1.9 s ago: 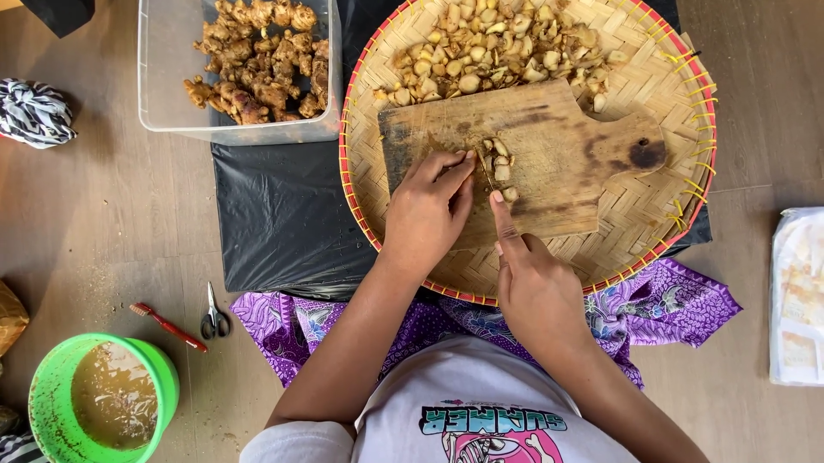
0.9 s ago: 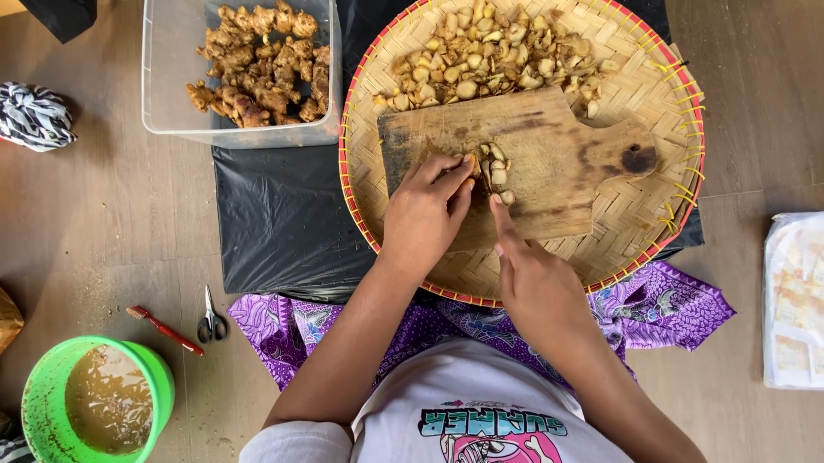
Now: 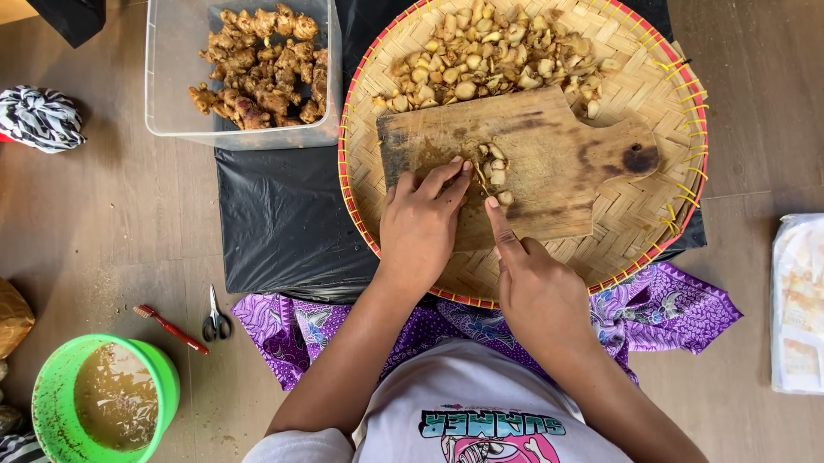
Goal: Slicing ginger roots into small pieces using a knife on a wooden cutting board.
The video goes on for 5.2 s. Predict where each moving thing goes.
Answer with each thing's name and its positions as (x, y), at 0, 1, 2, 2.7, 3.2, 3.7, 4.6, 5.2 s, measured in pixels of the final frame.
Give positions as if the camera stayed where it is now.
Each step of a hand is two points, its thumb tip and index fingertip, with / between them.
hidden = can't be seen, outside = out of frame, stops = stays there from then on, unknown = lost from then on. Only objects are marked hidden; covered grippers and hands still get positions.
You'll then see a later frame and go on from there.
small knife with black handle: (488, 193) (486, 182) (491, 194) (498, 197) (481, 174) (497, 197) (490, 196) (480, 183)
left hand: (455, 193)/(471, 170) (464, 196)/(470, 169) (461, 218)/(468, 173) stops
right hand: (509, 256)/(489, 198) (499, 233)/(488, 185) (503, 257)/(495, 203) (511, 256)/(502, 201) (491, 221)/(481, 174) (513, 253)/(502, 200) (502, 258)/(491, 202) (492, 236)/(482, 188)

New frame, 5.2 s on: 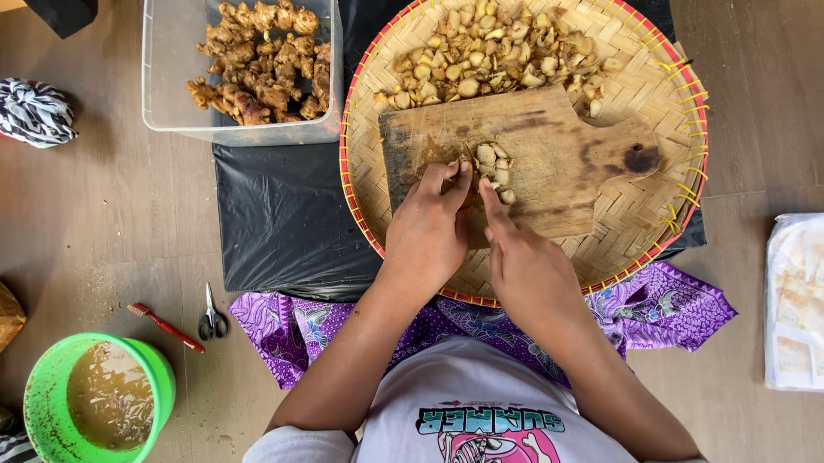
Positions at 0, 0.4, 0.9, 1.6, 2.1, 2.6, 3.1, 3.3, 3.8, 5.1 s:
small knife with black handle: (482, 181) (501, 191) (482, 190) (490, 202) (477, 182) (509, 196) (493, 203) (493, 204) (475, 181) (480, 185)
left hand: (465, 214)/(470, 174) (461, 212)/(468, 173) (459, 209)/(467, 178) (463, 212)/(470, 177) (463, 211)/(469, 172) (446, 211)/(467, 175) (446, 210)/(464, 173) (448, 212)/(464, 174) (449, 207)/(465, 174) (453, 204)/(464, 175)
right hand: (493, 234)/(483, 186) (517, 247)/(507, 192) (498, 250)/(486, 196) (500, 248)/(500, 202) (489, 216)/(484, 184) (526, 236)/(516, 195) (509, 247)/(496, 201) (512, 249)/(496, 203) (492, 220)/(480, 180) (498, 224)/(484, 184)

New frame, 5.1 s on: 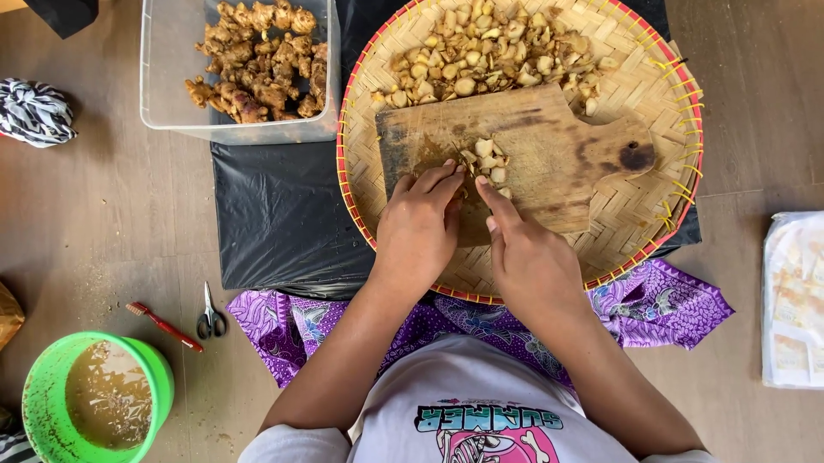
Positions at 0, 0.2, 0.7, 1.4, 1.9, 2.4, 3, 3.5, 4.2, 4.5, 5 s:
small knife with black handle: (478, 184) (485, 196) (485, 199) (488, 198) (509, 198) (488, 202) (485, 199) (491, 207) (472, 182) (482, 196) (487, 202)
right hand: (496, 223)/(481, 183) (502, 241)/(489, 201) (504, 245)/(489, 204) (507, 234)/(493, 201) (529, 230)/(513, 192) (512, 242)/(493, 202) (505, 234)/(489, 199) (513, 250)/(497, 210) (487, 225)/(477, 185) (496, 244)/(488, 202) (507, 247)/(496, 207)

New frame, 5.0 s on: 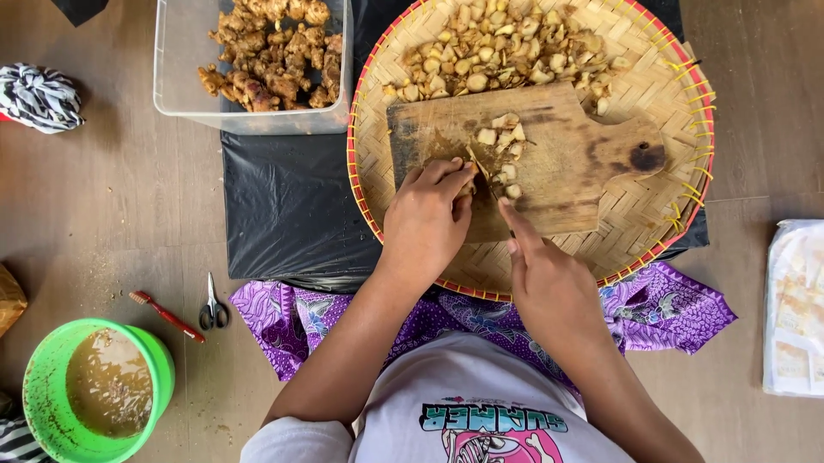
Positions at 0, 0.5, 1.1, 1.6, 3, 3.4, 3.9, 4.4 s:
small knife with black handle: (497, 199) (496, 196) (510, 181) (501, 188) (495, 202) (495, 198) (496, 201) (491, 197)
knobby piece of ginger root: (466, 179) (460, 181) (453, 191) (451, 190) (464, 176) stops
left hand: (461, 199)/(472, 168) (446, 204)/(465, 177) (441, 221)/(467, 151) (445, 221)/(454, 161) (455, 198)/(465, 176) stops
right hand: (516, 245)/(505, 204) (516, 232)/(496, 194) (542, 227)/(500, 191) (531, 230)/(500, 197) (519, 250)/(502, 205) (517, 244)/(499, 200) stops

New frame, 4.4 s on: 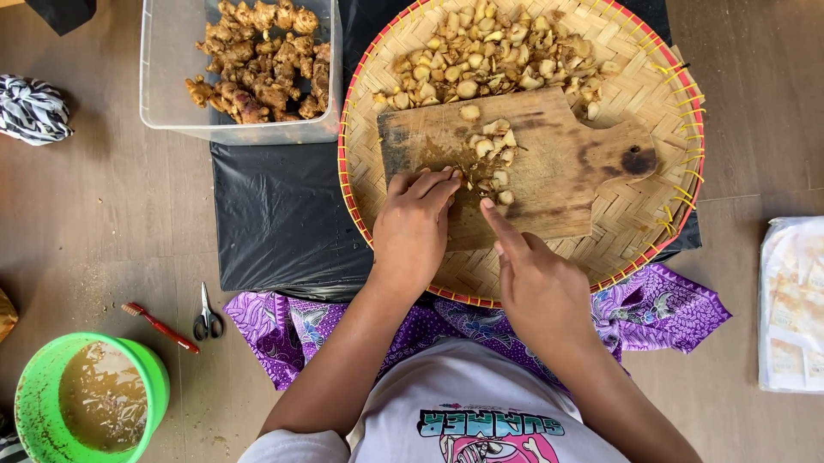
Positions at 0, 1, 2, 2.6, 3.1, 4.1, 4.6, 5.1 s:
small knife with black handle: (483, 199) (488, 200) (487, 201) (472, 185) (484, 200) (494, 204) (483, 204) (465, 185)
right hand: (507, 247)/(488, 203) (510, 246)/(492, 201) (511, 241)/(493, 200) (492, 230)/(477, 183) (509, 247)/(490, 203) (523, 255)/(504, 209) (509, 258)/(488, 208) (489, 236)/(469, 187)

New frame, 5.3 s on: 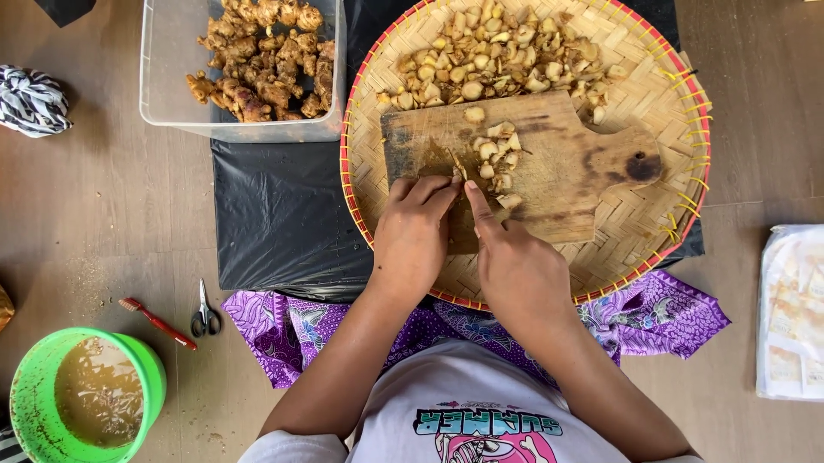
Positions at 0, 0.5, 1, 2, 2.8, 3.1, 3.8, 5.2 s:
small knife with black handle: (466, 181) (468, 183) (491, 200) (496, 206) (480, 201) (475, 196) (492, 208) (484, 207)
left hand: (445, 200)/(460, 186) (445, 192)/(459, 179) (436, 199)/(459, 180) (452, 208)/(451, 166) (451, 196)/(455, 176) stops
right hand: (488, 233)/(474, 187) (484, 234)/(473, 186) (513, 247)/(497, 200) (516, 251)/(499, 205) (502, 252)/(481, 200) (501, 252)/(479, 195) (520, 255)/(498, 206) (509, 262)/(488, 208)

